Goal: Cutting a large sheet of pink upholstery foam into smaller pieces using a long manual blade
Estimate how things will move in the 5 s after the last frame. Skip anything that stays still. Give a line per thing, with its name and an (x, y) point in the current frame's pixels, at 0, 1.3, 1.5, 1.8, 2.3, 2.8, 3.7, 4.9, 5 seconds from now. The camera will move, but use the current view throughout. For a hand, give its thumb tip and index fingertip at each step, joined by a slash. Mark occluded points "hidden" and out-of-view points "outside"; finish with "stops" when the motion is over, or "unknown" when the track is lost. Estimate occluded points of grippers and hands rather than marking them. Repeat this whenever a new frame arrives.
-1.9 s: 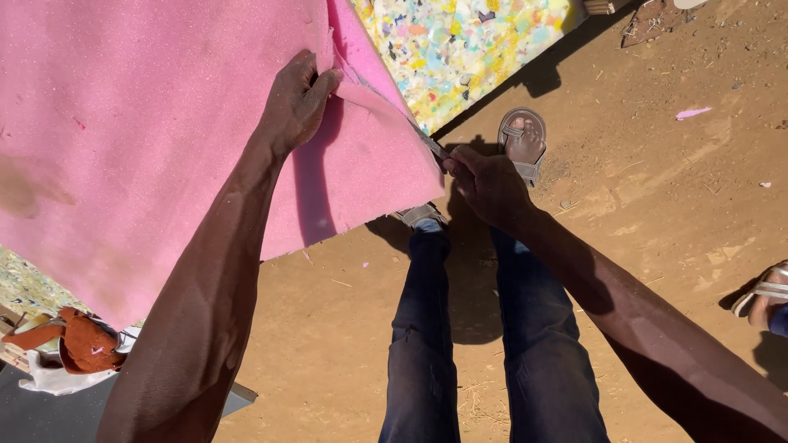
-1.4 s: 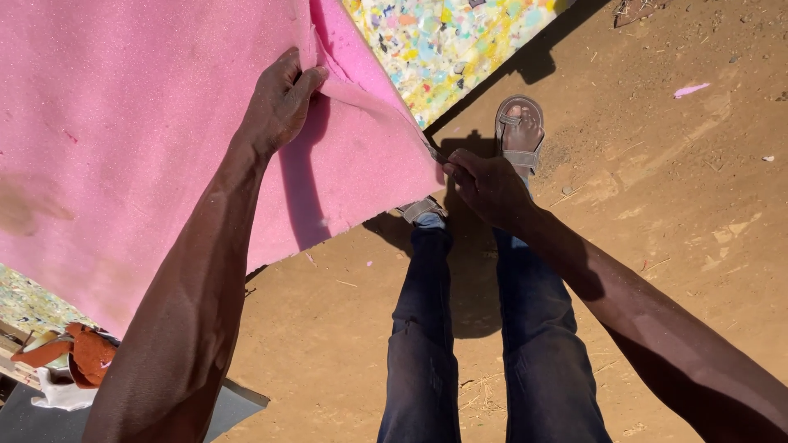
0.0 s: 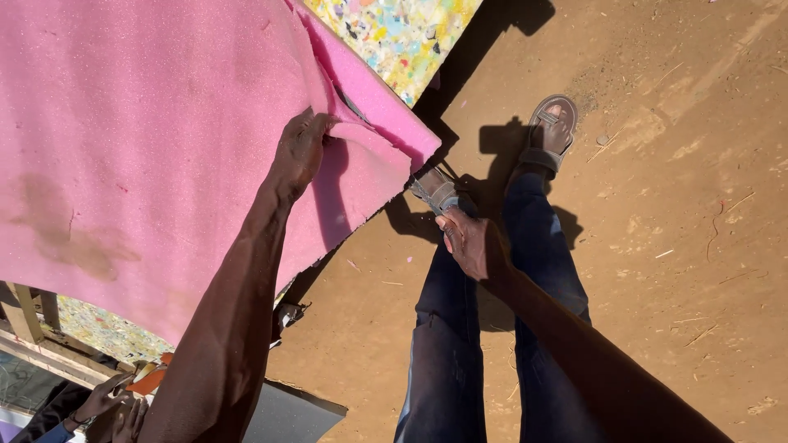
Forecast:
large pink foam sheet: (197, 123) (203, 155) (204, 151) (179, 164) (109, 167) (122, 149) (83, 121) (66, 112) (68, 114)
long metal hacksaw blade: (416, 191) (349, 131) (384, 220) (419, 211) (249, 11) outside outside (272, 49) (280, 60)
left hand: (330, 119)/(325, 138) (291, 131)/(280, 144) (280, 137)/(280, 139) (282, 138)/(280, 146) (247, 105)/(250, 146) outside/(230, 22) (152, 10)/(178, 51) (148, 24)/(172, 43) (151, 24)/(173, 43)
right hand: (441, 214)/(444, 229) (385, 201)/(383, 203) (405, 258)/(406, 259) (459, 283)/(457, 299) (244, 24)/(262, 44) (219, 57)/(226, 75) outside (324, 70)/(337, 73) (331, 77)/(347, 80)

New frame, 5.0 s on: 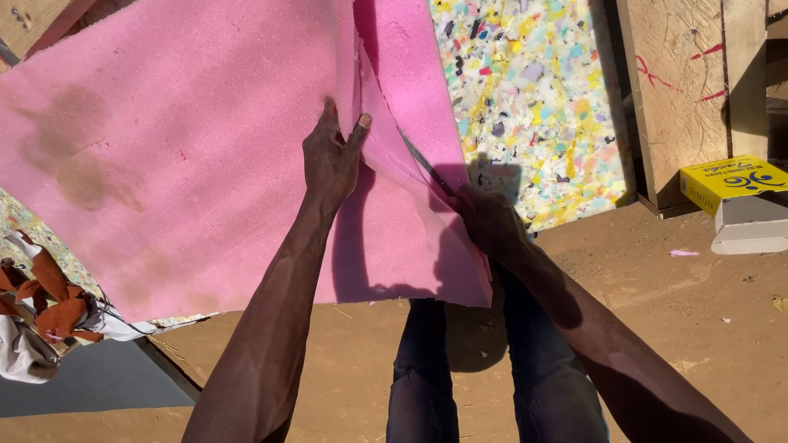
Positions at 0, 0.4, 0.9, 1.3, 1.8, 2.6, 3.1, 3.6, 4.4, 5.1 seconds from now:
large pink foam sheet: (252, 141) (254, 142) (253, 144) (231, 171) (220, 192) (238, 175) (237, 175) (238, 180) (240, 162) (238, 172)
long metal hacksaw blade: (420, 160) (423, 157) (465, 246) (522, 178) (416, 170) (425, 186) (422, 188) stops
left hand: (369, 118)/(363, 122) (356, 120)/(355, 115) (340, 125)/(344, 147) (344, 129)/(347, 152) (406, 182)/(360, 159) (399, 177)/(369, 164) (396, 180)/(365, 166) (396, 187)/(359, 164) (395, 179)/(373, 160) (397, 189)/(375, 162)
right hand: (455, 203)/(460, 205) (477, 230)/(475, 233) (517, 300)/(513, 309) (512, 268)/(497, 282) (412, 252)/(407, 255) (409, 261)/(399, 256) (409, 261)/(399, 255) (408, 262)/(399, 256) (406, 262)/(399, 260) (404, 267)/(396, 267)

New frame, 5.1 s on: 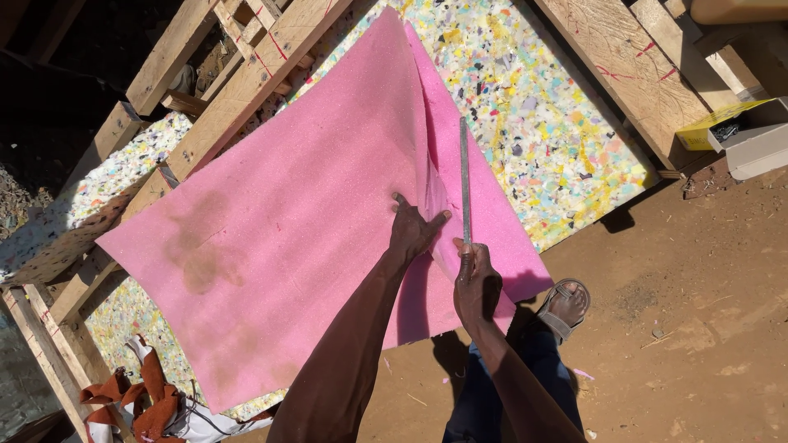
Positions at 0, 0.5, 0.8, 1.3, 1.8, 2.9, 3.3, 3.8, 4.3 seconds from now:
long metal hacksaw blade: (465, 181) (466, 179) (465, 180) (466, 181) (468, 181) (467, 185) (454, 160) (447, 178) (456, 206)
left hand: (448, 213)/(426, 205) (449, 213)/(422, 207) (449, 213)/(421, 208) (447, 213)/(427, 208) (444, 216)/(423, 210) (452, 217)/(404, 203) (451, 218)/(396, 202) stops
right hand: (465, 246)/(459, 254) (465, 246)/(460, 254) (466, 246)/(459, 254) (468, 245)/(461, 255) (468, 247)/(462, 255) (468, 249)/(461, 254) (482, 228)/(476, 230) (466, 202)/(462, 211) (477, 230)/(481, 237)

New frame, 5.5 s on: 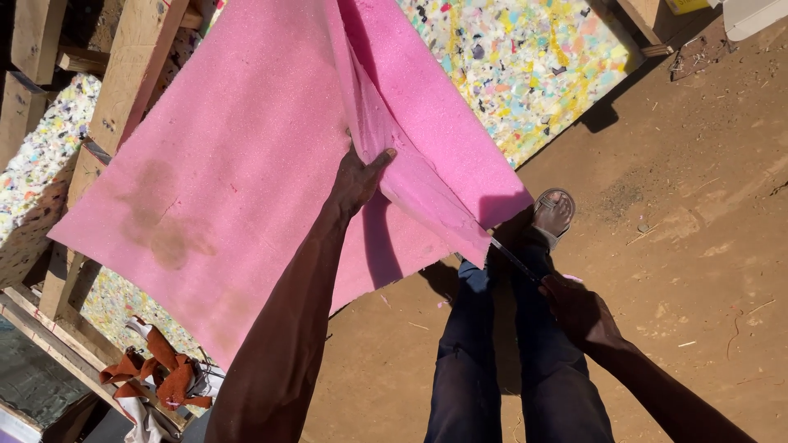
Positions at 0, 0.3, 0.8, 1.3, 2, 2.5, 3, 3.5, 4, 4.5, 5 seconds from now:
large pink foam sheet: (283, 166) (286, 173) (293, 158) (292, 174) (306, 172) (308, 165) (279, 165) (300, 162) (286, 181) (272, 187) (281, 174)
long metal hacksaw blade: (511, 258) (550, 226) (386, 76) (420, 145) (527, 228) (399, 79) (372, 105) (459, 213) (495, 280) (507, 265) (372, 77)
left hand: (399, 154)/(373, 134) (395, 147)/(362, 158) (389, 161)/(381, 170) (380, 162)/(376, 174) (371, 170)/(364, 178) (376, 165)/(359, 186) (363, 170)/(343, 190) (358, 180)/(353, 192) (371, 173)/(346, 209) (366, 162)/(346, 184) (354, 173)/(347, 191)
right hand: (546, 295)/(548, 293) (606, 300)/(599, 295) (421, 117)/(422, 130) (449, 176)/(455, 178) (593, 281)/(588, 290) (430, 115)/(436, 133) (401, 117)/(404, 127) (497, 248)/(497, 246) (532, 317)/(538, 326) (540, 338)/(537, 356) (404, 123)/(406, 144)

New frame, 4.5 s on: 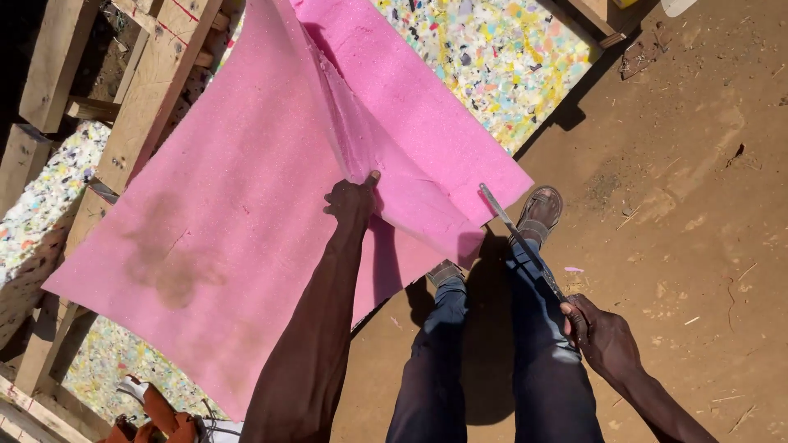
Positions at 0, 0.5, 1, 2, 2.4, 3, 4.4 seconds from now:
large pink foam sheet: (289, 203) (301, 186) (300, 177) (317, 172) (320, 171) (316, 176) (308, 176)
long metal hacksaw blade: (523, 244) (382, 85) (384, 129) (518, 176) (355, 82) (429, 205) (353, 130)
left hand: (377, 170)/(358, 195) (369, 178)/(363, 197) (366, 183)/(363, 200) (365, 180)/(354, 198) (360, 179)/(354, 189) (349, 190)/(344, 212) (329, 202)/(326, 210)
right hand: (569, 305)/(569, 325) (415, 123)/(418, 142) (396, 135)/(402, 140) (575, 242)/(570, 244) (371, 94)/(378, 107) (458, 228)/(453, 215) (370, 130)/(370, 138)

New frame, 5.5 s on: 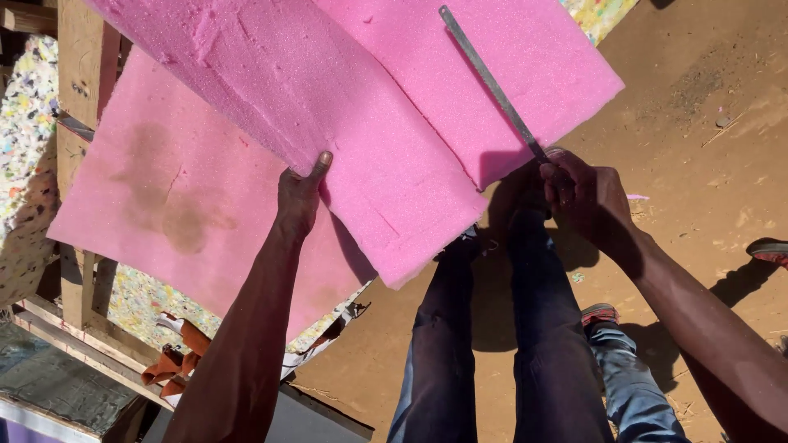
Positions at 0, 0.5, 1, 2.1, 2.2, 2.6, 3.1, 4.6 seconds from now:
large pink foam sheet: (326, 123) (323, 129) (325, 139) (328, 123) (324, 124) (328, 132) (327, 141) (323, 145)
long metal hacksaw blade: (490, 81) (472, 131) (458, 169) hidden hidden (425, 145) (508, 251) (473, 234)
left hand: (330, 156)/(319, 191) (324, 166)/(321, 184) (307, 180)/(306, 179) (307, 189)/(310, 211) (306, 190)/(310, 211) (302, 192)/(307, 216) (289, 205)/(293, 221) (276, 217)/(277, 218)
right hand: (553, 175)/(544, 186) (384, 52)/(386, 63) (487, 196)/(487, 189) unknown

